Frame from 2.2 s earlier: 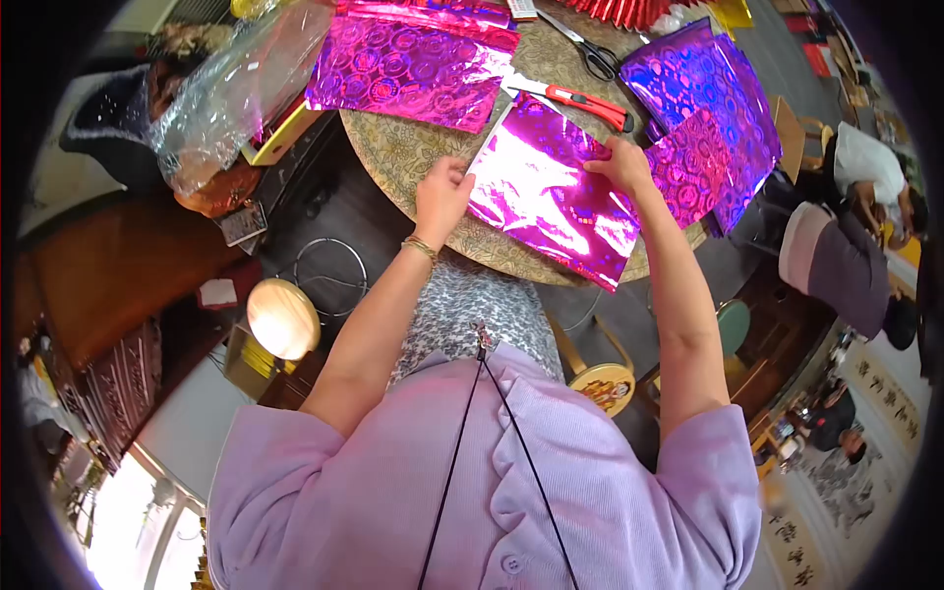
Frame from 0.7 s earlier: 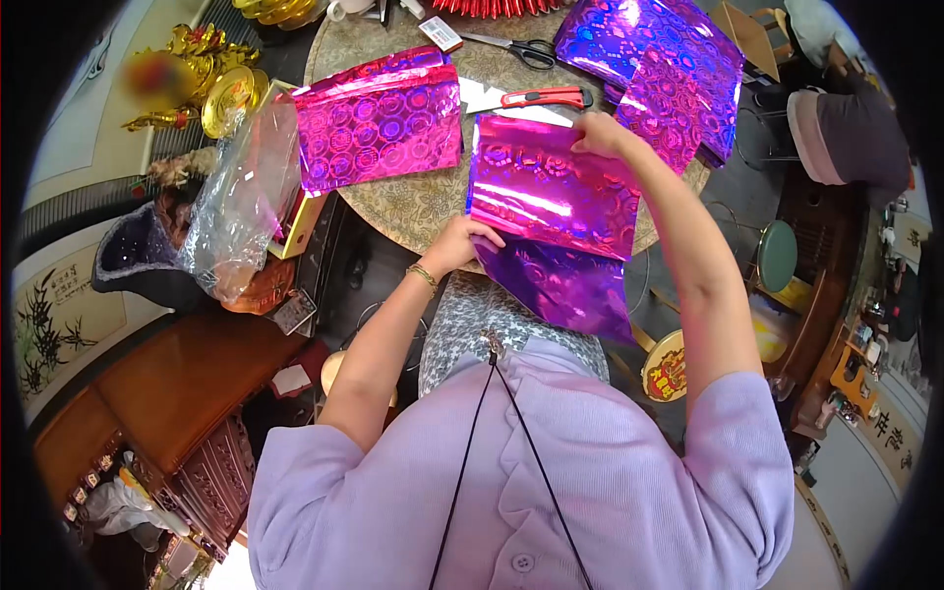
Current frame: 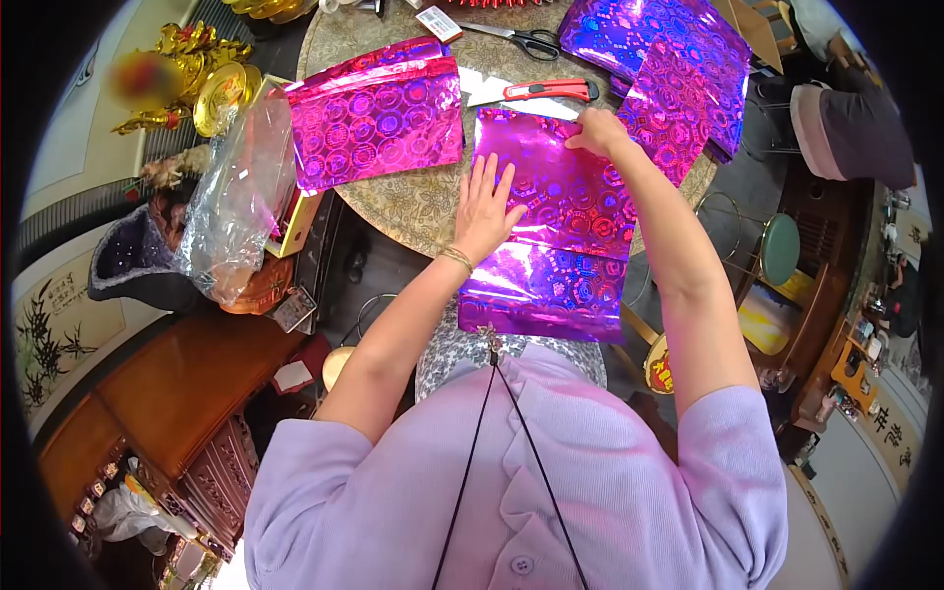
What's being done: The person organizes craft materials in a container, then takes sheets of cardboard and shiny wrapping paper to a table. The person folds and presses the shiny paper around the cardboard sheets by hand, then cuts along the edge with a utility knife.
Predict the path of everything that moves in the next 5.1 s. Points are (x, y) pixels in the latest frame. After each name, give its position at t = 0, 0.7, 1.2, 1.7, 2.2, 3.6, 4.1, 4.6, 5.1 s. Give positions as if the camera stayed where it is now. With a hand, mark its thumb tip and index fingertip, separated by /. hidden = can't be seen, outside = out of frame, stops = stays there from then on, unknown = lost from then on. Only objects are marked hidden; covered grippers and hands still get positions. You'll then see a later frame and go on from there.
right hand: (572, 143)/(584, 134) (575, 132)/(588, 131) (578, 132)/(587, 131) (636, 182)/(646, 185) (635, 181)/(642, 188) (494, 141)/(489, 115) (496, 140)/(493, 112) (568, 217)/(581, 180) (568, 217)/(583, 181)

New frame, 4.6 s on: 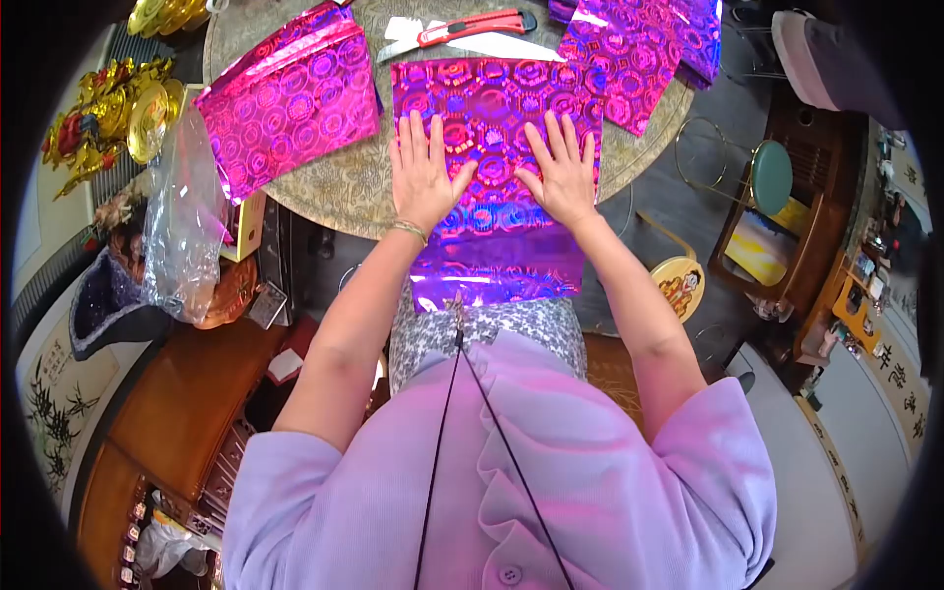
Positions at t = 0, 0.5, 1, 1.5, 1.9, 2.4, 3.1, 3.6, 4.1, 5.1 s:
large magenta holographic wrapping sheet: (496, 189) (496, 176) (498, 182) (498, 172) (500, 180) (509, 179) (551, 18) (497, 171) (494, 136) (479, 112)
left hand: (473, 164)/(436, 119) (453, 178)/(447, 126) (450, 190)/(446, 129) unknown
right hand: (515, 169)/(524, 124) (516, 168)/(527, 126) (581, 177)/(606, 160) (584, 180)/(603, 169) (572, 192)/(571, 185) (577, 192)/(575, 187) (711, 90)/(699, 61) (591, 184)/(582, 176) (578, 176)/(595, 167) (568, 143)/(581, 143)

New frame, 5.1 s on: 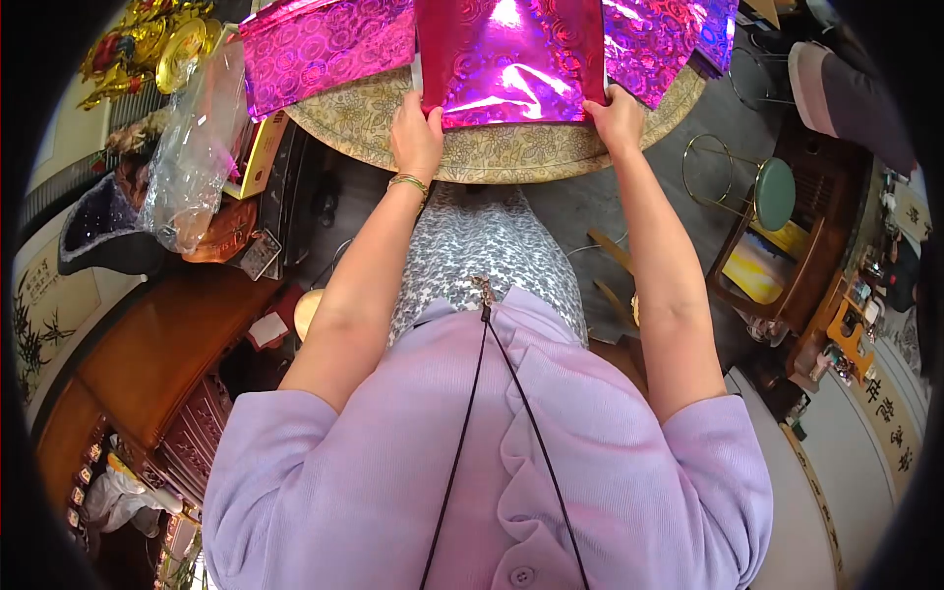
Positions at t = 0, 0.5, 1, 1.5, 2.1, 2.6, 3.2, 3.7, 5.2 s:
stack of folded pink holographic sheets: (327, 47) (327, 47) (327, 47) (327, 47) (327, 47) (327, 47) (327, 47) (327, 47) (319, 27)
left hand: (438, 114)/(420, 90) (449, 108)/(493, 85) (467, 122)/(513, 114) unknown
right hand: (589, 104)/(601, 106) (588, 106)/(600, 105) (589, 103)/(604, 104) (592, 106)/(602, 115) (598, 109)/(607, 109) (602, 111)/(607, 111) (602, 111)/(610, 110) (603, 111)/(620, 111) unknown

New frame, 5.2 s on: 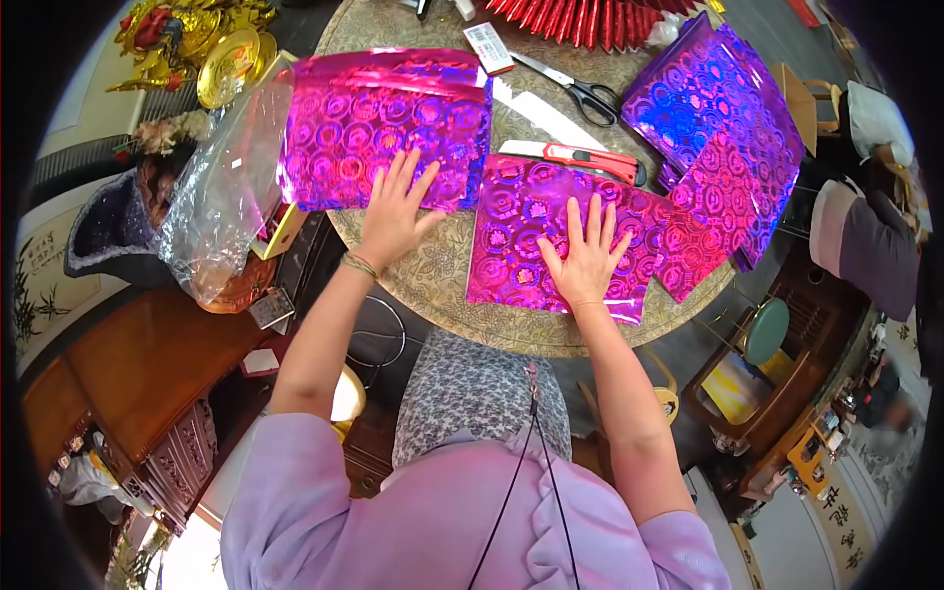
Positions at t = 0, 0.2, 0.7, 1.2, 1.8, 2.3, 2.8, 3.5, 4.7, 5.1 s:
large magenta holographic wrapping sheet: hidden (556, 237) (547, 233) (555, 244) (563, 251) (576, 249) (574, 253) (566, 247) (561, 243) (569, 247)
left hand: (442, 210)/(437, 168) (455, 188)/(447, 160) (525, 219)/(507, 169) (475, 288)/(462, 281) (465, 295)/(450, 297) (571, 275)/(579, 238) (560, 303)/(567, 240) unknown

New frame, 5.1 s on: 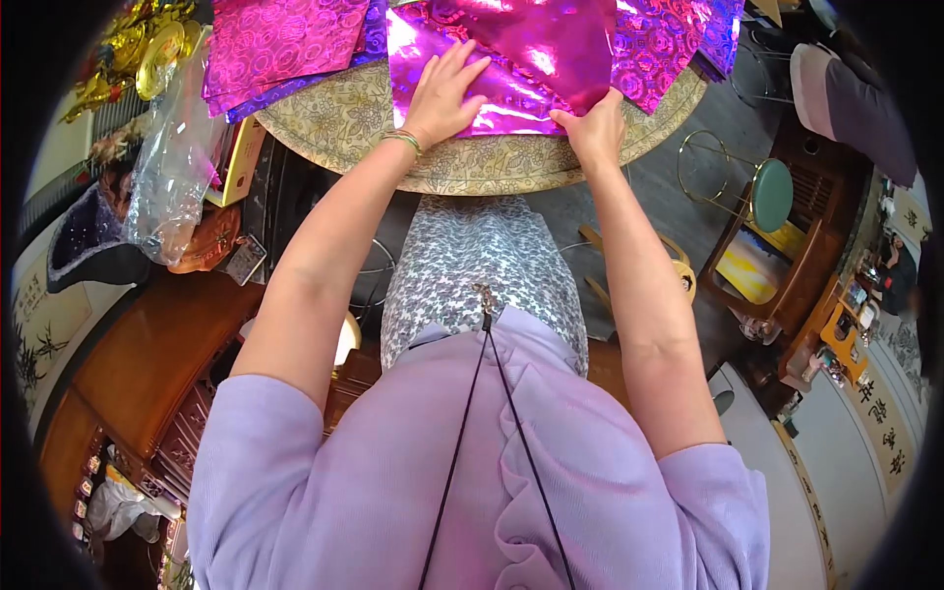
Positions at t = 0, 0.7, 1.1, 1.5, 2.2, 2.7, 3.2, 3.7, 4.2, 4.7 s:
left hand: (487, 104)/(482, 56) (416, 127)/(403, 134) (413, 130)/(400, 137) (412, 128)/(401, 135) (404, 107)/(421, 60) (420, 117)/(515, 106) (416, 120)/(517, 110) (429, 104)/(508, 125) (428, 107)/(509, 123) (429, 114)/(510, 123)
right hand: (557, 111)/(598, 102) (564, 117)/(606, 105) (590, 105)/(593, 110) (598, 105)/(594, 109) (596, 105)/(594, 110) (595, 104)/(595, 111) (610, 118)/(610, 128) (606, 123)/(605, 130) (610, 123)/(620, 122) (518, 185)/(528, 125)

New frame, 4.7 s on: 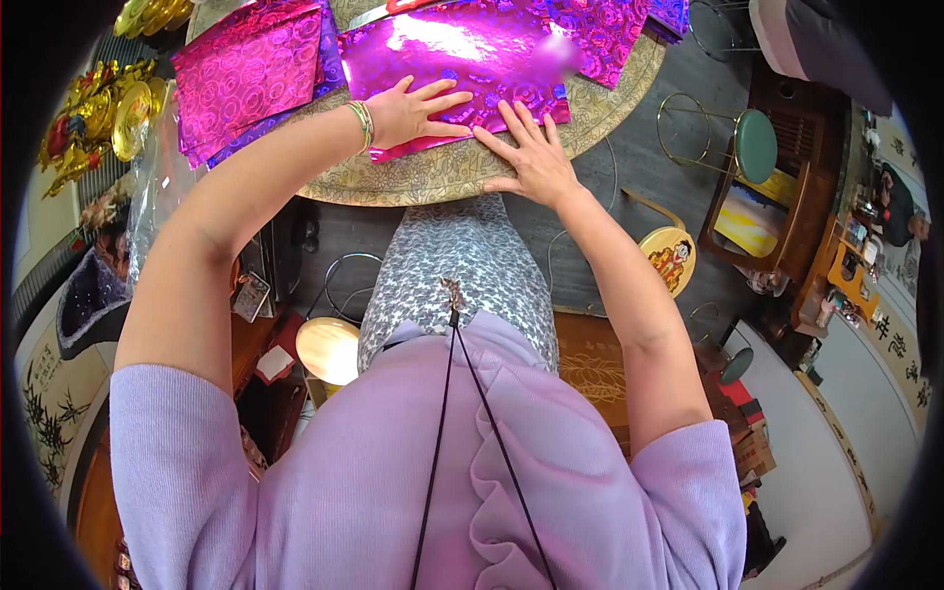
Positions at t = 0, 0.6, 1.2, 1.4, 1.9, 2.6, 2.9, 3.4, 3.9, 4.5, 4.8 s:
left hand: (387, 133)/(465, 126) (393, 132)/(466, 130) (391, 129)/(464, 129) (387, 131)/(462, 129) (382, 128)/(463, 127) (391, 122)/(466, 128) (392, 124)/(466, 129) (393, 134)/(468, 130) (397, 134)/(463, 131) (366, 148)/(362, 148) (372, 148)/(373, 157)
right hand: (484, 184)/(482, 124) (514, 147)/(526, 104) (561, 99)/(567, 108) (560, 101)/(564, 108) (558, 109)/(559, 115) (560, 110)/(568, 114) (541, 110)/(556, 90) (509, 171)/(507, 122) (458, 110)/(466, 63) (454, 131)/(463, 66) unknown

